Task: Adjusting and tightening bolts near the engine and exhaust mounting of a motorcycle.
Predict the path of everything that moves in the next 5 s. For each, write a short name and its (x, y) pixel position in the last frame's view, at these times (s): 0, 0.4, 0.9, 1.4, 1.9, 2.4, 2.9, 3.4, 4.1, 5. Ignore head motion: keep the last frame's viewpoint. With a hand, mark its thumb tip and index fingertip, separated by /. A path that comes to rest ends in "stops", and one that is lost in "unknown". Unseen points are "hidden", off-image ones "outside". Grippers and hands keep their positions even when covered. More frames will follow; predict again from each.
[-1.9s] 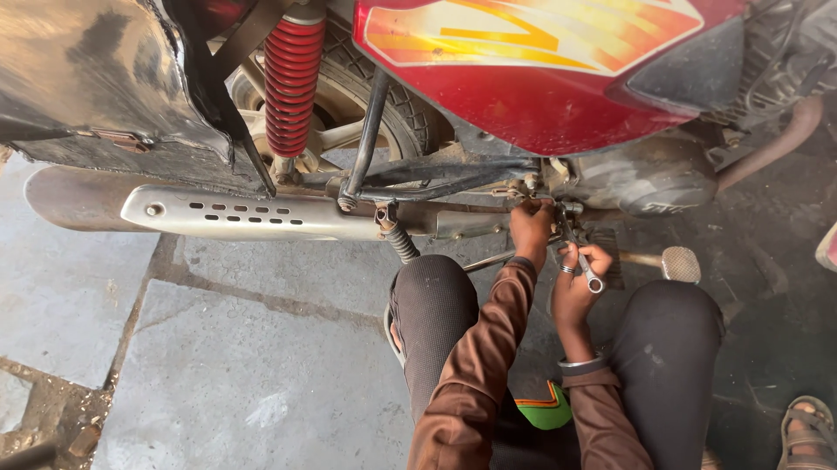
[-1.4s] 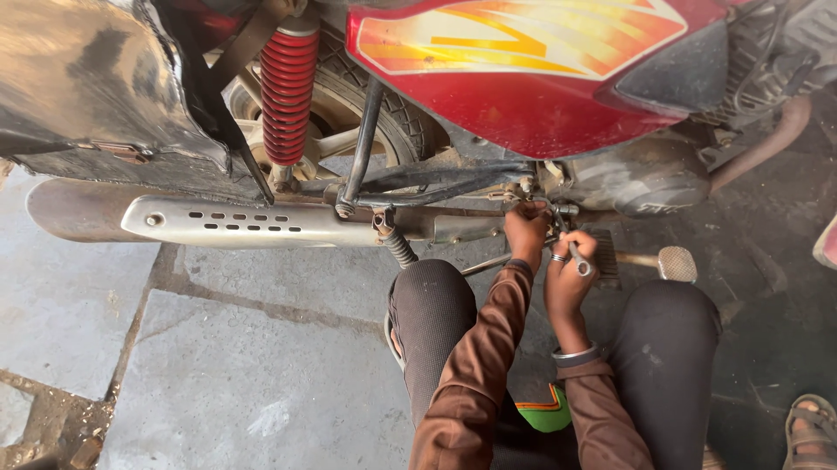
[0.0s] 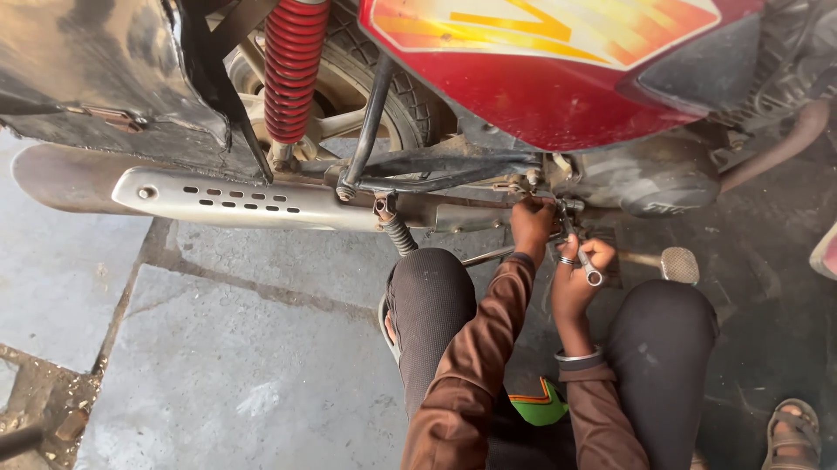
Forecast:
silver combination wrench: (583, 258) (582, 249) (584, 243) (586, 236) (596, 235) (589, 224) (599, 221) (635, 171) (577, 229) (602, 171)
left hand: (552, 202)/(552, 202) (554, 204)/(552, 201) (554, 204)/(550, 198) (550, 206)/(552, 194) (567, 258)/(568, 253) (545, 285)/(549, 270) (527, 188)/(529, 180) (529, 221)/(531, 221) (538, 229)/(558, 195) (543, 228)/(558, 198)
right hand: (571, 238)/(581, 248) (570, 235)/(579, 237) (589, 256)/(590, 248) (589, 250)/(591, 238) (609, 239)/(613, 234) (599, 230)/(613, 221) (620, 225)/(638, 235) (669, 169)/(665, 178) (578, 243)/(585, 255) (618, 154)/(639, 150)

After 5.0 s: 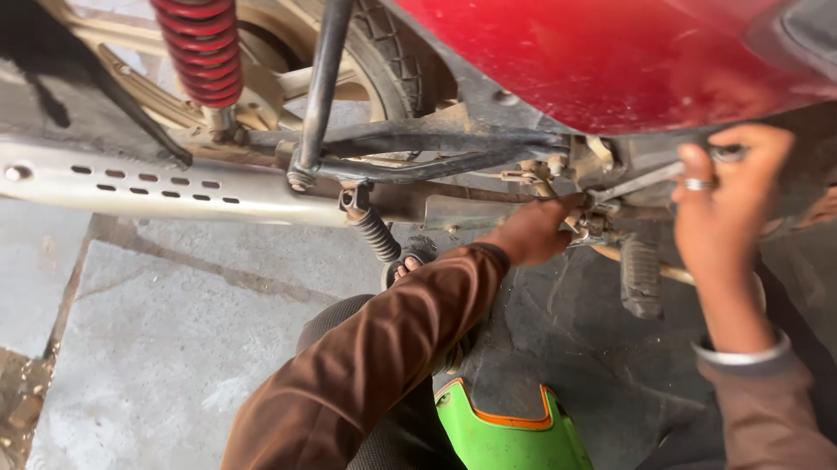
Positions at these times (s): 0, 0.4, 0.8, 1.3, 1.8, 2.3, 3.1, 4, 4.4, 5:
silver combination wrench: (660, 175) (645, 230) (598, 261) (612, 262) (626, 252) (625, 252) (694, 158) (606, 256) (594, 262) (606, 263)
left hand: (563, 237)/(587, 197) (566, 231)/(578, 201) (555, 235)/(589, 190) (567, 236)/(598, 179) (570, 244)/(607, 195) (576, 224)/(590, 194) (588, 209)/(590, 180) (582, 200)/(587, 195) (568, 209)/(576, 209) (575, 211)/(582, 200)
right hand: (688, 152)/(724, 147) (667, 218)/(703, 229) (592, 282)/(613, 295) (614, 282)/(627, 301) (627, 268)/(638, 287) (606, 280)/(635, 273) (717, 139)/(729, 129) (579, 282)/(614, 292) (573, 294)/(598, 304) (585, 291)/(608, 303)

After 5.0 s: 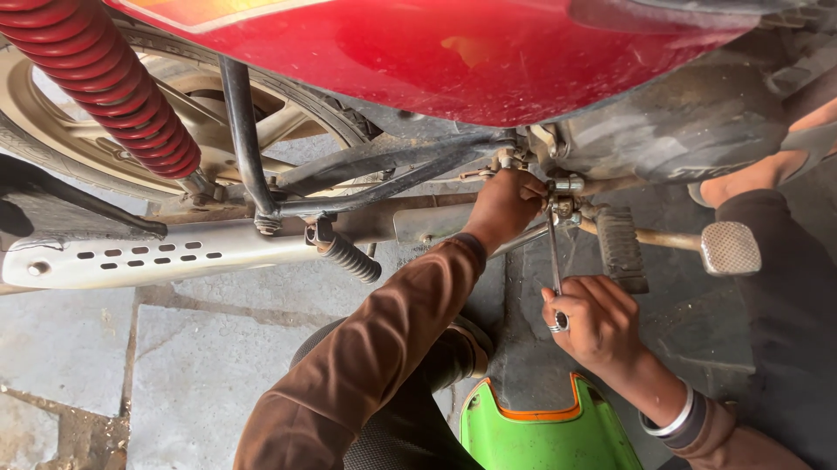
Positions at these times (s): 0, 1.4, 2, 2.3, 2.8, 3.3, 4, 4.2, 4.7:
silver combination wrench: (555, 258) (607, 183) (605, 190) (568, 234) (542, 252) (546, 250) (550, 253) (550, 255) (564, 252)
left hand: (538, 203)/(545, 190) (539, 196)/(547, 175) (539, 195)/(545, 175) (546, 192)/(547, 178) (554, 200)/(547, 195) (555, 195)/(548, 191) (558, 202)/(544, 194) (560, 203)/(545, 196) (561, 191)/(548, 192)
right hand: (541, 289)/(560, 299) (627, 172)/(657, 152) (617, 196)/(644, 197) (551, 257)/(580, 259) (527, 287)/(543, 296) (533, 286)/(548, 293) (537, 288)/(551, 298) (538, 293)/(550, 300) (550, 279)/(565, 288)

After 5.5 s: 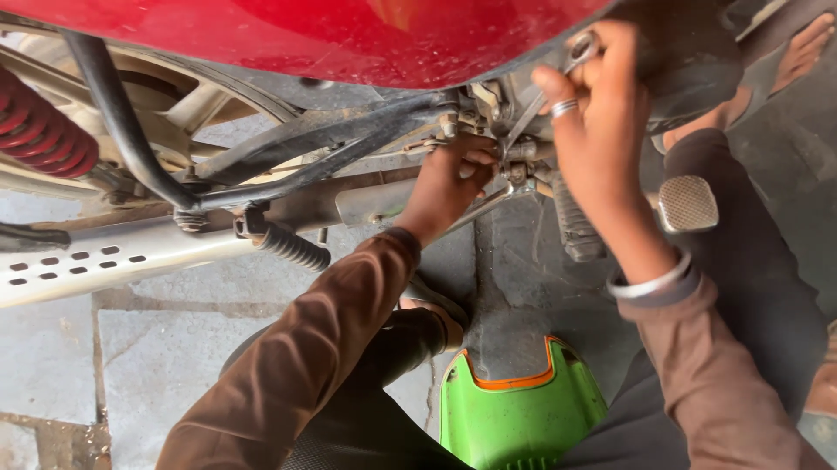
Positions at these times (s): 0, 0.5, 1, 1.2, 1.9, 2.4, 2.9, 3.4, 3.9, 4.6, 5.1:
silver combination wrench: (539, 102) (560, 167) (528, 211) (528, 214) (494, 228) (510, 213) (502, 202) (528, 101) (529, 143) (488, 226) (492, 222)
left hand: (491, 168)/(495, 144) (487, 156)/(499, 145) (496, 155)/(499, 153) (493, 150)/(497, 149) (493, 149)/(495, 145) (494, 149)/(495, 146) (489, 149)/(488, 143) (484, 156)/(490, 141) (482, 156)/(494, 152) (495, 164)/(495, 164) (498, 161)/(492, 169)
right hand: (540, 73)/(578, 53) (565, 176)/(608, 177) (521, 228)/(560, 227) (520, 229)/(558, 229) (476, 251)/(493, 257) (491, 227)/(517, 231) (481, 228)/(498, 230) (510, 88)/(537, 76) (531, 133)/(561, 130) (476, 257)/(491, 268) (483, 255)/(493, 264)

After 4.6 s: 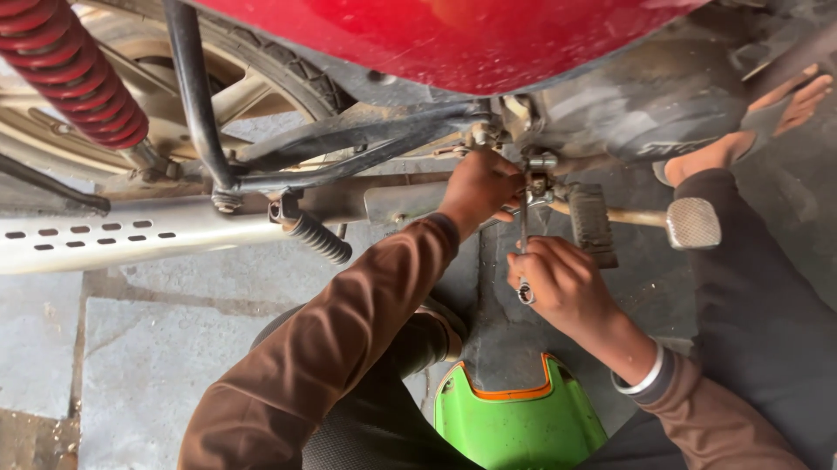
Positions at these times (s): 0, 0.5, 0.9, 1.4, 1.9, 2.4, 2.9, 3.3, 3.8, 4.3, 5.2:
silver combination wrench: (524, 232) (527, 230) (535, 221) (553, 197) (575, 138) (502, 232) (510, 229) (523, 227) (533, 229) (542, 223) (568, 166)
left hand: (527, 178)/(525, 179) (529, 177)/(521, 184) (526, 170)/(518, 173) (512, 171)/(521, 156) (513, 176)/(520, 169) (524, 176)/(524, 177) (516, 172)/(517, 163) (520, 169)/(523, 172) (535, 175)/(528, 181) (530, 165)/(531, 170) (511, 158)/(526, 159)
right hand: (509, 261)/(525, 271) (513, 261)/(526, 269) (520, 244)/(540, 242) (537, 209)/(575, 193) (585, 126)/(624, 100) (488, 273)/(501, 272) (489, 264)/(496, 246) (502, 247)/(521, 257) (524, 250)/(527, 246) (531, 230)/(533, 220) (555, 167)/(579, 158)

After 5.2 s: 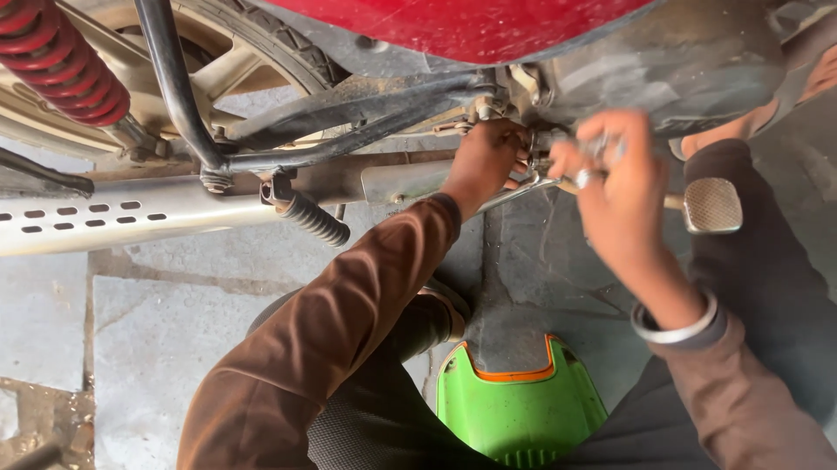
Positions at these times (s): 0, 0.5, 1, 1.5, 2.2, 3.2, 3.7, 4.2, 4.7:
silver combination wrench: (575, 146) (593, 85) (610, 99) (568, 113) (520, 213) (515, 199) (547, 123) (636, 104) (549, 224)
left hand: (515, 136)/(530, 137) (519, 133)/(530, 137) (520, 143)/(525, 135) (513, 138)/(522, 127) (504, 155)/(512, 156) (523, 144)/(515, 157) (516, 122)/(516, 147) (512, 139)/(520, 148) (513, 149)/(521, 156)
right hand: (561, 147)/(587, 137) (606, 90)/(627, 94) (590, 103)/(626, 75) (601, 120)/(581, 108) (517, 221)/(528, 209) (509, 228)/(514, 215) (559, 119)/(557, 117) (684, 83)/(674, 99) (542, 243)/(564, 239)

